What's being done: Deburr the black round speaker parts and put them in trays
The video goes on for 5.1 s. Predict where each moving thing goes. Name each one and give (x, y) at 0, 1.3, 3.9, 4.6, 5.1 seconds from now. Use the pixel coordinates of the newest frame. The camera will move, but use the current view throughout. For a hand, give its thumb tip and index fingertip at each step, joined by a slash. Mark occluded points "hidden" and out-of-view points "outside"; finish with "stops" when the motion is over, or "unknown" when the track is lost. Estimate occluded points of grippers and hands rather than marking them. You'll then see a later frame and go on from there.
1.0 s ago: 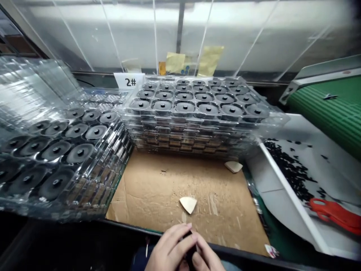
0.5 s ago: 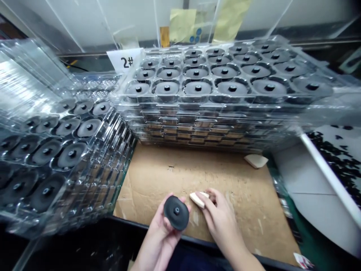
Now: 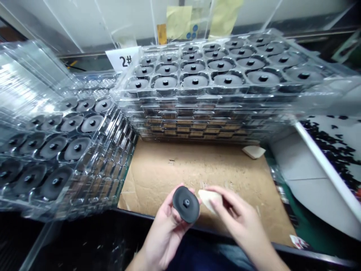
black round speaker part: (186, 204) outside outside (187, 249) (181, 235)
white triangular sponge pad: (210, 199) (221, 235) outside hidden (207, 206)
left hand: (181, 209)/(184, 188) outside/(209, 235) outside/(199, 228) unknown
right hand: (206, 201)/(200, 195) (223, 235)/(207, 220) (246, 264)/(225, 241) outside (207, 206)/(197, 199)

